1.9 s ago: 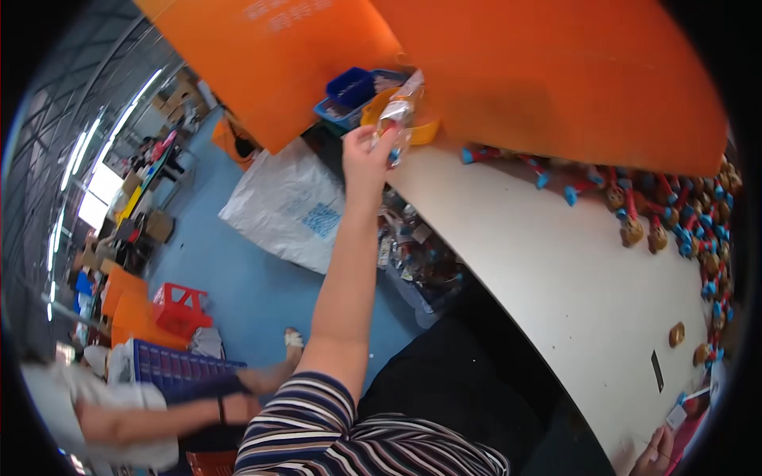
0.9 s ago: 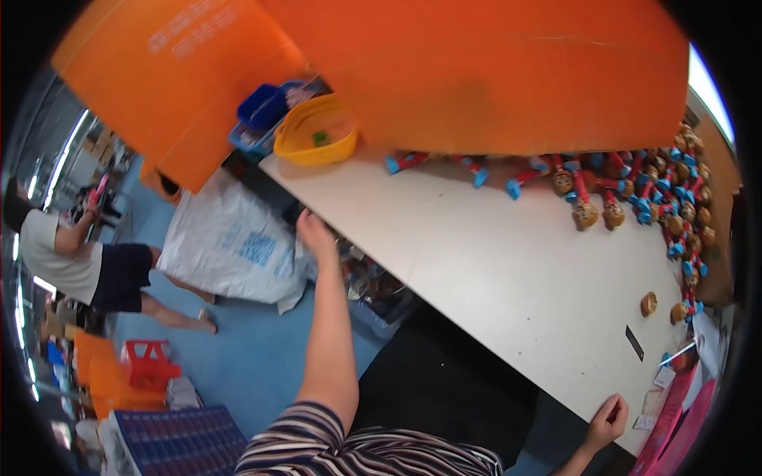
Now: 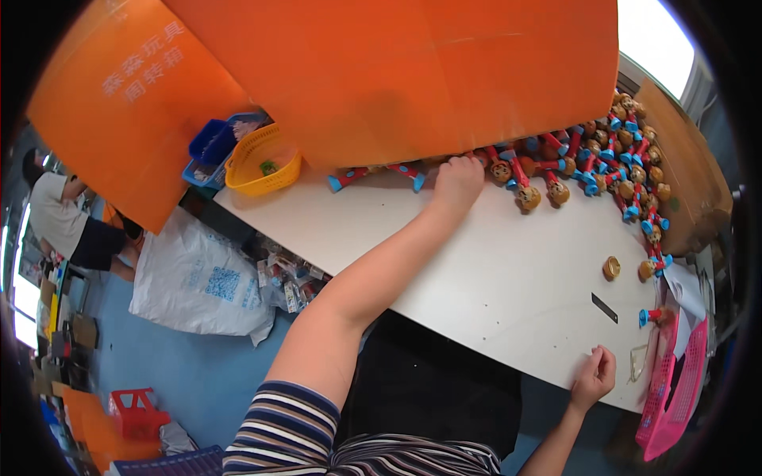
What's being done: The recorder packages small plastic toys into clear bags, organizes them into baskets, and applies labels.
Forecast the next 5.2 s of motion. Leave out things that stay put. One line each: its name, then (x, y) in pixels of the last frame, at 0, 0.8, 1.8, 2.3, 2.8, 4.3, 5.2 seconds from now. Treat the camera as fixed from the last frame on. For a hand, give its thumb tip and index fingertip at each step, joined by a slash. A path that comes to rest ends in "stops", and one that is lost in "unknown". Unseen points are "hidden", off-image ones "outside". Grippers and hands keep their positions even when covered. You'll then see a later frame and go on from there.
clear plastic bag with barcode label: hidden (477, 263) (487, 279) (487, 269) (487, 263) (456, 255) (474, 265)
red toy figure with brown head and blue base: (522, 182) (522, 182) (522, 182) (522, 182) (522, 182) (531, 332) (530, 281)
left hand: (468, 179)/(468, 169) (500, 313)/(497, 291) (466, 310)/(446, 277) (493, 339)/(495, 313) (490, 325)/(493, 315) (487, 313)/(487, 307) (484, 304)/(485, 297)
right hand: (597, 354)/(598, 350) (505, 291)/(506, 293) (493, 314)/(489, 309) (504, 317)/(504, 313) (505, 313)/(508, 317) (549, 333)/(548, 321) (500, 303)/(511, 287)

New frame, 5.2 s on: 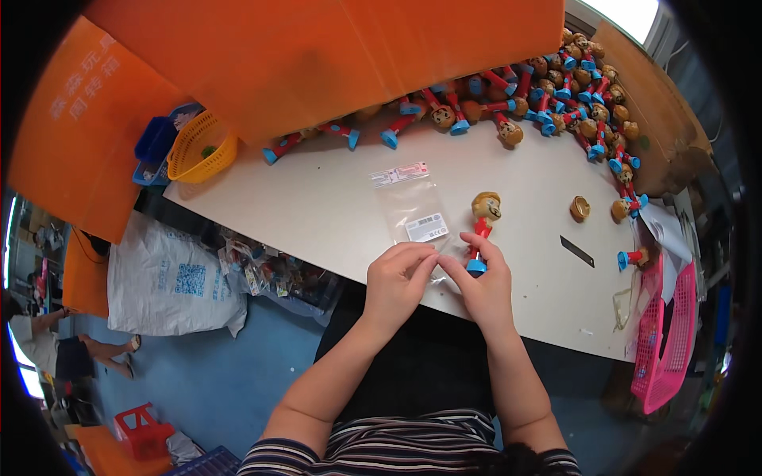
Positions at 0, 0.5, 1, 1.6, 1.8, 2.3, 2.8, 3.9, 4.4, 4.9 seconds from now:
clear plastic bag with barcode label: (416, 218) (409, 216) (409, 222) (418, 219) (418, 219) (413, 213) (399, 216) (405, 208) (410, 216) (414, 214)
red toy figure with brown head and blue base: (482, 228) (467, 223) (471, 226) (506, 259) (488, 267) (482, 281) (474, 269) (458, 277) (466, 272) (455, 278)
left hand: (432, 259)/(433, 252) (417, 249)/(415, 244) (423, 253)/(421, 247) (450, 267)/(453, 259) (447, 264)/(447, 258) (446, 250)/(440, 248) (444, 250)/(442, 245) (440, 251)/(440, 244) (441, 252)/(438, 249) (442, 255)/(441, 251)
right hand: (451, 257)/(462, 238) (460, 253)/(465, 254) (458, 253)/(470, 247) (509, 310)/(527, 271) (509, 295)/(516, 285) (505, 316)/(515, 304) (496, 302)/(499, 294) (476, 306)/(479, 288) (501, 288)/(490, 282) (469, 307)/(473, 291)

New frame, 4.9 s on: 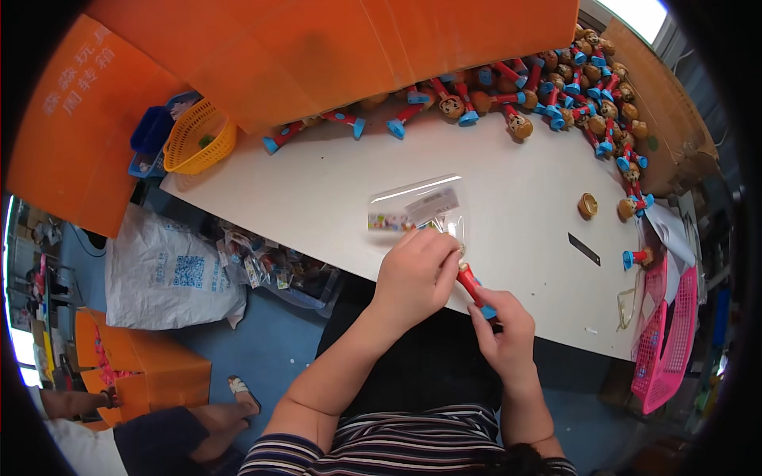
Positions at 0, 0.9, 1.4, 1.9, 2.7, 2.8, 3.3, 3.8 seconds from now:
clear plastic bag with barcode label: (423, 208) (426, 223) (407, 236) (454, 201) (472, 140) (459, 154) (437, 226) (416, 224)
red toy figure with brown head and blue base: (467, 277) (473, 258) (485, 275) (487, 253) (497, 201) (482, 213) (457, 266) (438, 254)
left hand: (451, 251)/(451, 247) (463, 253)/(458, 246) (474, 255)/(475, 246) (485, 267)/(483, 257) (510, 255)/(507, 249) (492, 261)/(491, 254) (458, 294)/(454, 291) unknown
right hand: (477, 304)/(481, 289) (483, 296)/(482, 281) (484, 286)/(492, 272) (502, 271)/(483, 272) (498, 276)/(527, 257) (483, 281)/(509, 263) (468, 312)/(485, 296) (472, 298)/(495, 271)

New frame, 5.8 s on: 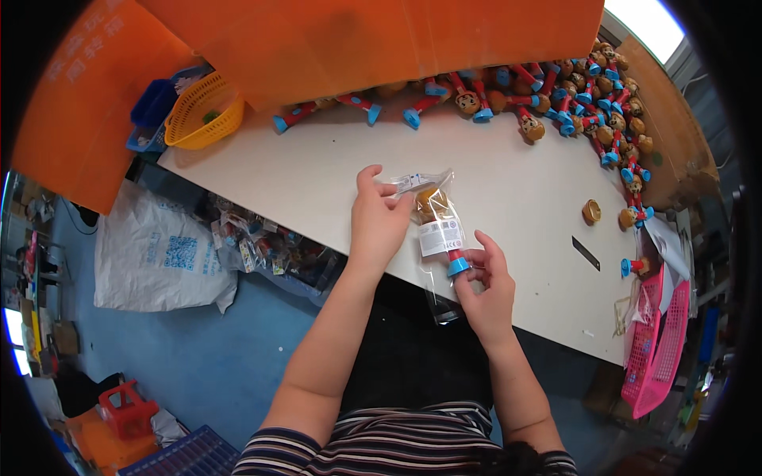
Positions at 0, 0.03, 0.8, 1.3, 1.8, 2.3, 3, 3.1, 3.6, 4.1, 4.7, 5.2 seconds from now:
clear plastic bag with barcode label: (438, 238) (438, 238) (446, 237) (439, 229) (443, 231) (466, 224) (453, 233) (455, 237) (451, 231) (450, 234) (457, 244) (463, 245)
red toy figure with brown head and blue base: (444, 232) (444, 232) (449, 226) (441, 228) (444, 228) (466, 219) (454, 227) (457, 231) (453, 227) (451, 228) (458, 243) (464, 246)
left hand: (409, 196)/(376, 169) (412, 196)/(379, 168) (419, 214)/(386, 187) (472, 311)/(473, 296) (468, 310)/(471, 302) (229, 241)/(240, 248) (209, 91)/(205, 94) (205, 89)/(201, 92) (433, 308)/(441, 286) (430, 301)/(440, 292) (428, 290)/(421, 291) (436, 279)/(416, 249)
right hand: (462, 274)/(476, 235) (461, 274)/(474, 236) (468, 266)/(480, 247) (483, 289)/(481, 275) (482, 286)/(484, 275) (496, 282)/(500, 278) (491, 289)/(494, 286) (494, 293)/(496, 288) (501, 294)/(496, 284) (489, 299)/(485, 288) (487, 297)/(492, 302) (492, 291)/(498, 272)

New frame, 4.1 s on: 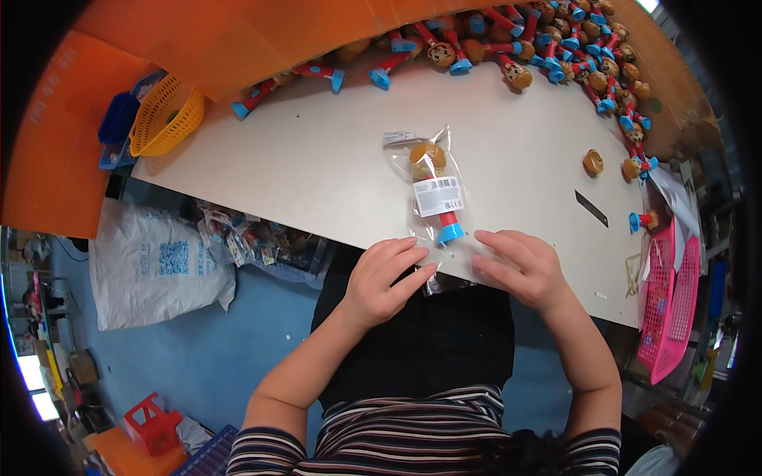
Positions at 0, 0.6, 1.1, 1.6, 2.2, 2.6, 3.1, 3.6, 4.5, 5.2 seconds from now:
clear plastic bag with barcode label: (437, 200) (446, 210) (454, 211) (409, 254) (233, 212) hidden hidden hidden hidden hidden
red toy figure with brown head and blue base: (438, 193) (447, 209) (455, 212) (410, 257) (235, 215) hidden hidden hidden hidden hidden
large orange corrugated plastic box: (274, 30) (274, 30) (274, 30) (274, 30) (274, 30) (274, 30) (274, 30) outside outside outside
left hand: (425, 276)/(433, 265) (420, 265)/(411, 267) (427, 253)/(401, 221) (403, 294)/(388, 258) (245, 204)/(237, 201) (238, 218)/(228, 217) (303, 43)/(226, 63) (299, 14)/(221, 52) (287, 57)/(235, 62) (298, 157)/(248, 145)
right hand: (489, 268)/(483, 257) (487, 266)/(493, 271) (491, 259)/(496, 237) (460, 284)/(460, 238) (488, 295)/(485, 280) (469, 308)/(469, 297) (503, 57)/(569, 44) (436, 15)/outside (501, 196)/(517, 158) (688, 274)/(680, 276)

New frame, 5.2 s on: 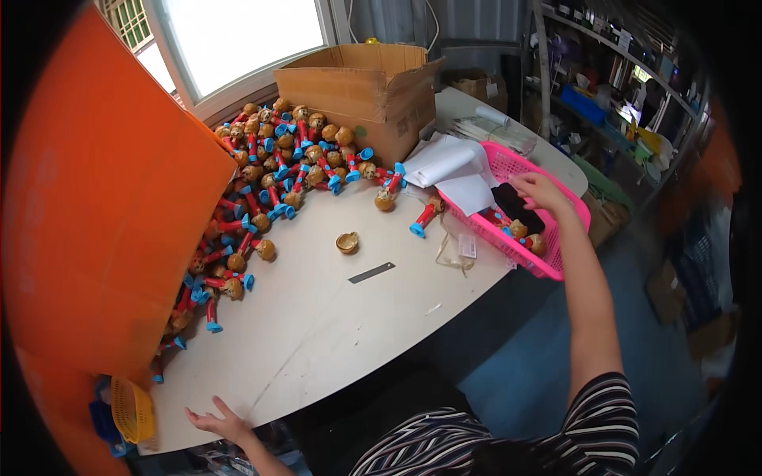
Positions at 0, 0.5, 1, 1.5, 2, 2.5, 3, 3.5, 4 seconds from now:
stack of white paper sheets: (452, 170) (452, 170) (452, 174) (383, 180) (268, 323) (273, 349) (284, 343) (304, 339) (279, 344)
left hand: (212, 398)/(185, 407) (288, 381)/(247, 378) (291, 377)/(275, 368) (290, 368)/(271, 359) (255, 374)/(237, 354) (279, 371)/(237, 338) (282, 381)/(246, 328) (311, 390)/(302, 368) (247, 352)/(246, 341)
right hand: (509, 178)/(513, 183) (468, 133)/(475, 156) (455, 159)/(462, 158) (366, 169)/(352, 145) (304, 306)/(289, 283) (327, 328)/(307, 329) (338, 332)/(283, 340) (336, 324)/(313, 335) (333, 270)/(318, 282)

